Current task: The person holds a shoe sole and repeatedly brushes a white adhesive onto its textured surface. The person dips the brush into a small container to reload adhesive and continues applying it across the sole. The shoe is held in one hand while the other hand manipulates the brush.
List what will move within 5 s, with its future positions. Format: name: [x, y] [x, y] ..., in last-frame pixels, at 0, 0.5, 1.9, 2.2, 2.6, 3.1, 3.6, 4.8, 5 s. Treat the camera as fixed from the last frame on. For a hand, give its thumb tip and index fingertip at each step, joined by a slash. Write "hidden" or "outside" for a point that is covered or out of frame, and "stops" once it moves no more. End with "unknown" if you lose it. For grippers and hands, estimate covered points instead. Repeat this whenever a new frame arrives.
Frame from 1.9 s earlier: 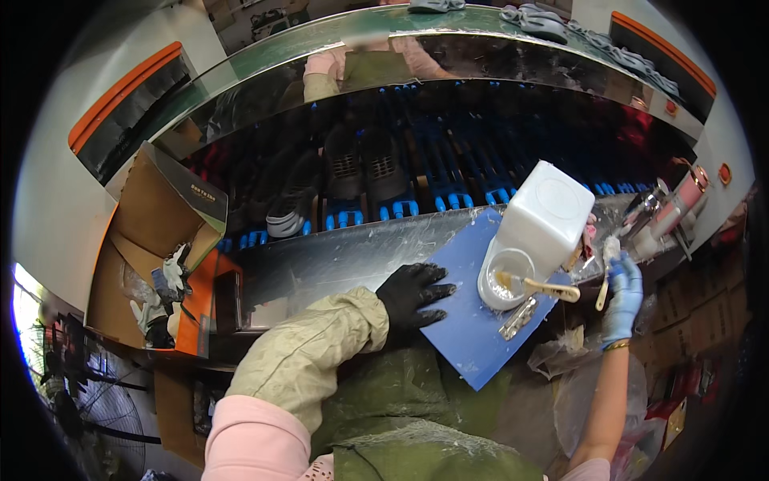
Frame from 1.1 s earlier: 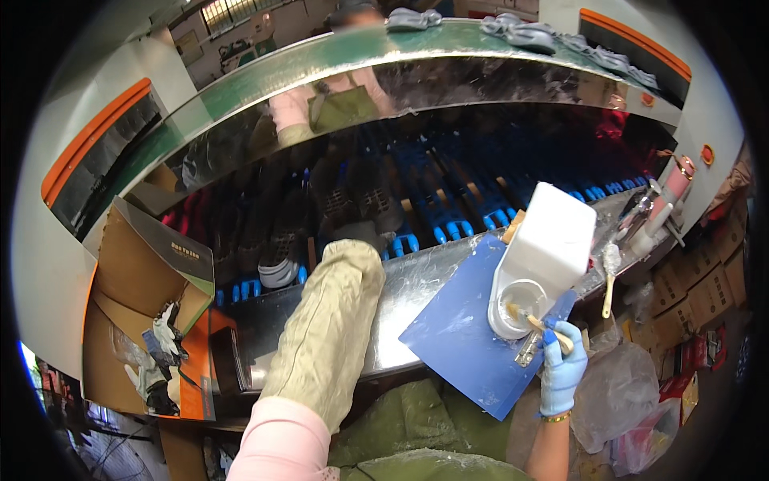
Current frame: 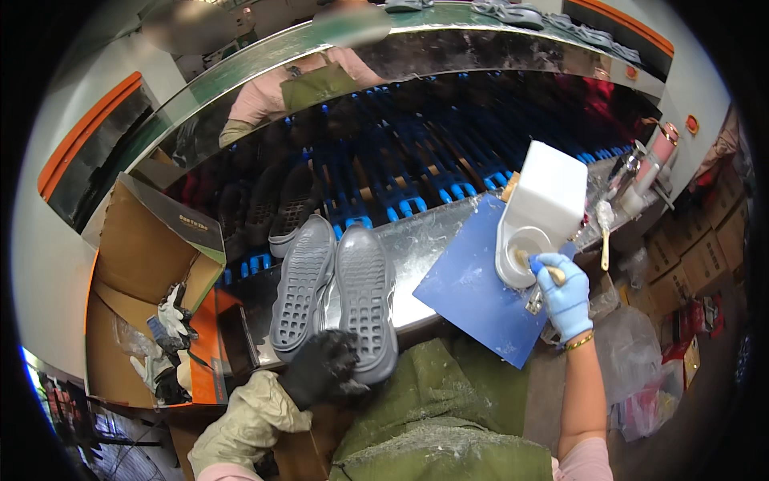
wooden-handled glue brush: [541, 267] [556, 259] [449, 321] [449, 317] [447, 385] [444, 395] [546, 275] [568, 255] [527, 308]
gray shoe sole: [364, 301] [407, 359] [410, 360] [415, 360] [420, 352] [428, 334] [435, 333] [429, 337] [438, 341]
left hand: [360, 386]/[355, 356] [372, 362]/[401, 353] [395, 375]/[428, 377] [397, 373]/[424, 373] [392, 371]/[414, 367] [404, 359]/[432, 356] [412, 349]/[444, 348] [402, 336]/[445, 334] [416, 345]/[457, 338]
right hand: [537, 269]/[538, 259] [559, 257]/[559, 256] [431, 343]/[427, 337] [435, 328]/[431, 325] [437, 387]/[437, 386] [441, 399]/[437, 395] [564, 268]/[551, 264] [569, 248]/[561, 249] [541, 292]/[531, 290]

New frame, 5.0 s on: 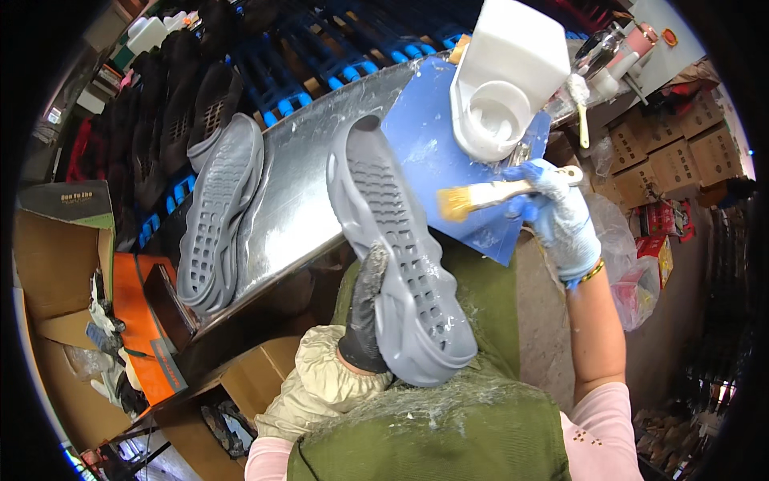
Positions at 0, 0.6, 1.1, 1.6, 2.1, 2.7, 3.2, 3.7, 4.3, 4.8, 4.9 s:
wooden-handled glue brush: [509, 189] [438, 151] [419, 188] [455, 292] [481, 253] [522, 276] [487, 289] [395, 220] [481, 97] [384, 212] [398, 228]
gray shoe sole: [400, 250] [410, 273] [384, 275] [391, 248] [380, 227] [347, 214] [367, 232] [384, 279] [397, 293] [395, 297] [387, 302]
left hand: [367, 258]/[425, 236] [367, 283]/[421, 270] [351, 262]/[383, 250] [388, 248]/[418, 239] [384, 250]/[407, 237] [351, 252]/[389, 232] [375, 250]/[416, 241] [341, 291]/[389, 278] [351, 279]/[404, 269] [331, 312]/[386, 301] [329, 316]/[385, 304]
right hand: [534, 165]/[518, 163] [430, 151]/[430, 152] [414, 197]/[403, 190] [440, 308]/[448, 309] [479, 250]/[476, 249] [522, 260]/[517, 263] [505, 267]/[487, 273] [360, 278]/[358, 232] [449, 110]/[453, 90] [388, 202]/[356, 198] [427, 207]/[377, 204]

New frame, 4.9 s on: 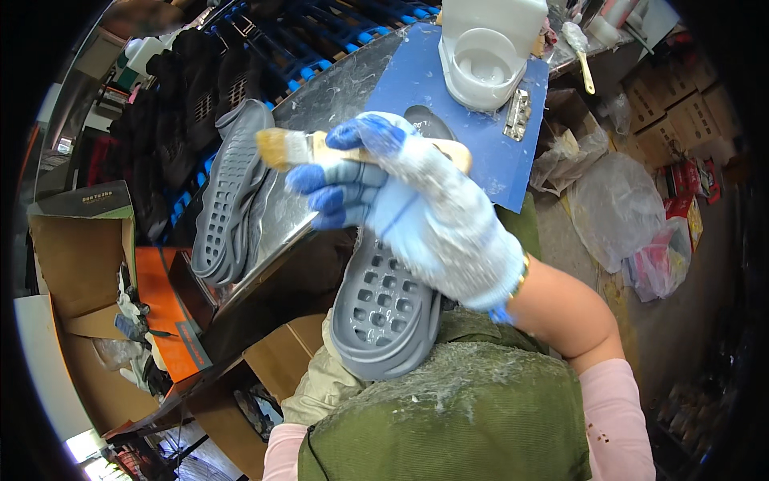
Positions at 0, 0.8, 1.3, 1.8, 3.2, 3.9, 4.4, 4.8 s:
wooden-handled glue brush: [358, 150] [466, 171] [446, 281] [419, 202] outside [526, 46] [521, 111] [401, 152]
gray shoe sole: [392, 255] [365, 221] [377, 207] [386, 199] hidden hidden hidden hidden
gray shoe sole: [231, 192] [231, 192] [231, 192] [231, 192] [231, 192] [344, 237] [378, 222] [385, 230]
left hand: [336, 275]/[393, 260] [334, 242]/[391, 224] [382, 243]/[416, 231] [390, 252]/[420, 244] outside [298, 268]/[341, 247] [344, 259]/[406, 230] [368, 262]/[404, 247]
right hand: [377, 121]/[339, 134] [542, 141]/[481, 141] [441, 270]/[436, 268] [485, 193]/[435, 190] outside [510, 34]/[508, 42] [544, 96]/[524, 94] [389, 143]/[386, 150]

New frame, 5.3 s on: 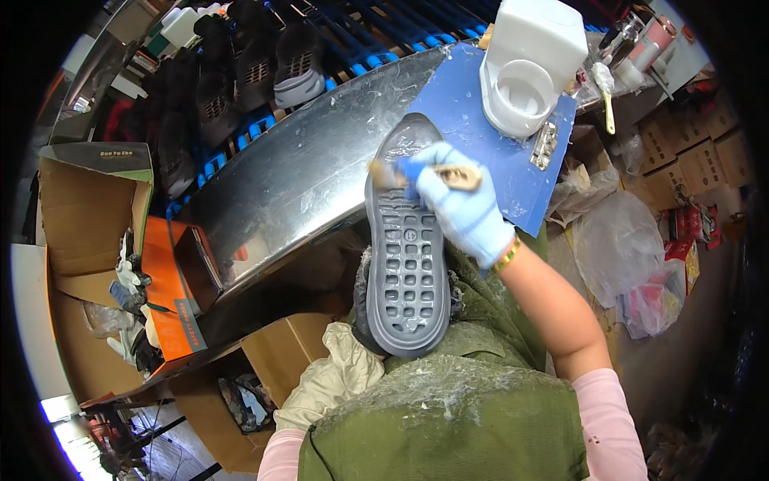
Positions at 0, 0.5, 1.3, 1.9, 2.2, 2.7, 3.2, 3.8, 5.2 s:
wooden-handled glue brush: [425, 176] [450, 267] [566, 120] [478, 248] [562, 82] [527, 148] [481, 146] [450, 97] [479, 251]
gray shoe sole: [407, 236] [413, 221] [440, 187] [424, 191] [415, 201] [423, 203] [427, 212] [374, 211] [408, 196]
left hand: [383, 250]/[415, 239] [386, 252]/[404, 233] [381, 221]/[432, 207] [413, 216]/[432, 207] [380, 225]/[418, 216] [398, 219]/[438, 209] [406, 222]/[451, 222] [357, 224]/[417, 216] [421, 241]/[436, 224]
right hand: [407, 171]/[407, 169] [446, 260]/[437, 255] [584, 107]/[565, 108] [473, 264]/[467, 257] [555, 70]/[541, 72] [549, 124]/[525, 124] [475, 146]/[466, 152] [445, 101]/[437, 94] [484, 235]/[466, 243]

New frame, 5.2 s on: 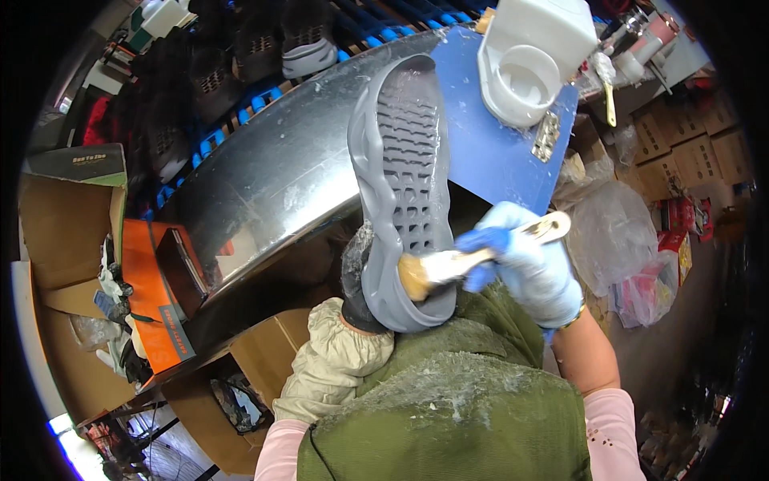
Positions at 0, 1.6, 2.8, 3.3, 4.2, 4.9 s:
wooden-handled glue brush: [483, 254] [428, 21] [530, 188] [608, 210] [547, 161] [483, 236]
gray shoe sole: [404, 192] [434, 236] [428, 218] [390, 235] [387, 249] [381, 253]
left hand: [416, 237]/[430, 218] [419, 272]/[447, 260] [426, 252]/[455, 231] [412, 277]/[382, 229] [406, 297]/[373, 251] [337, 297]/[365, 250]
right hand: [489, 237]/[468, 244] [423, 87]/[403, 56] [469, 265]/[478, 253] [515, 253]/[560, 236] [523, 200]/[534, 176] [448, 308]/[449, 294]

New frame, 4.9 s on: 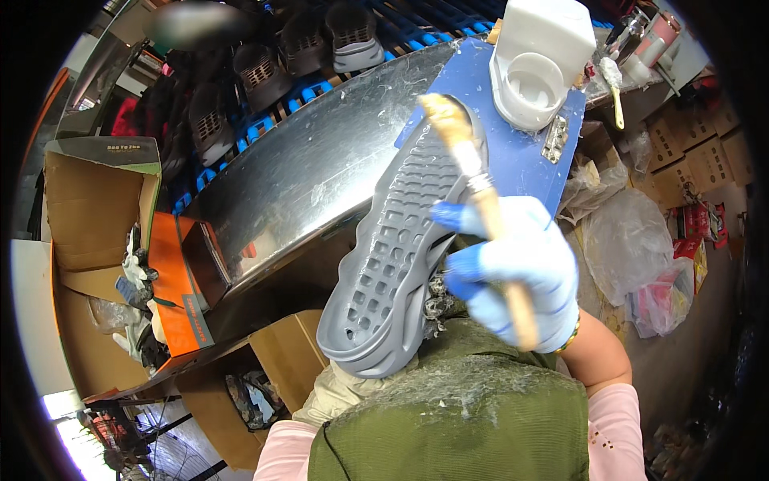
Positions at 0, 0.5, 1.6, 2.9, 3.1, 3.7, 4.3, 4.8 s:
wooden-handled glue brush: [488, 210] [522, 103] outside [569, 68] [563, 88] [432, 109] [423, 170] [465, 247]
gray shoe sole: [353, 36] [353, 36] [353, 36] [405, 245] [412, 235] [411, 212] [401, 230] [415, 212]
left hand: [359, 280]/[385, 241] [333, 265]/[393, 233] outside [402, 306]/[388, 266] [395, 278]/[407, 258] [379, 236]/[427, 223] [374, 253]/[413, 242] [397, 242]/[426, 230]
right hand: [461, 281]/[459, 256] [497, 176]/[505, 125] outside [559, 54]/[552, 58] [556, 76]/[550, 82] [424, 99]/[422, 107] [409, 164]/[405, 166] [458, 242]/[445, 243]

